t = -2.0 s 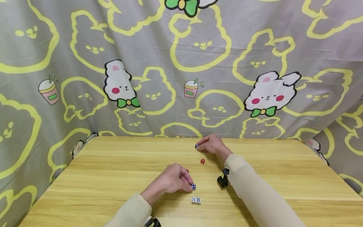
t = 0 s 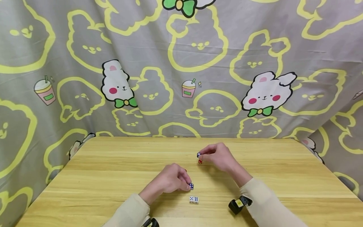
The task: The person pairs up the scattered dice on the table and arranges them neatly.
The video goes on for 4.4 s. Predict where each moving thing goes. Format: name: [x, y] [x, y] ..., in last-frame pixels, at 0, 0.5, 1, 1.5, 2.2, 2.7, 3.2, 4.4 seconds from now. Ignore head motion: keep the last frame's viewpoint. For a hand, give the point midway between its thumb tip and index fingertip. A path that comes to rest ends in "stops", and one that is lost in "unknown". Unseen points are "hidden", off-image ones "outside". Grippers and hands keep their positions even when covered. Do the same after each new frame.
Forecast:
blue die: [199, 154] [197, 169] [197, 180] [195, 182] [195, 185] stops
left hand: [190, 189] [190, 189] [190, 190] [190, 190] [190, 189] [190, 189] [190, 190] [181, 171]
right hand: [199, 157] [198, 172] [198, 184] [197, 186] [196, 189] stops

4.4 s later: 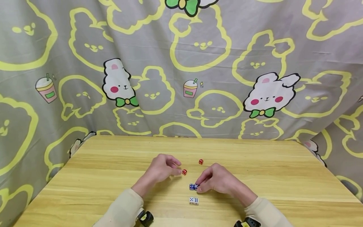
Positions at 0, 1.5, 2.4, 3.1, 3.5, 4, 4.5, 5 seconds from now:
red die: [184, 172] [186, 173] [190, 175] stops
left hand: [181, 171] [187, 177] [190, 179] stops
right hand: [197, 190] [197, 189] [197, 190] [197, 185] [197, 183] [198, 179] [201, 163] [200, 161]

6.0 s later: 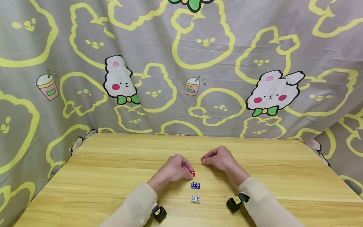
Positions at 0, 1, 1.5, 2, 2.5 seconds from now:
red die: [203, 160] [201, 165] [199, 170] [197, 173] [197, 174]
right hand: [203, 162] [201, 167] [199, 173] [198, 177] [198, 178]

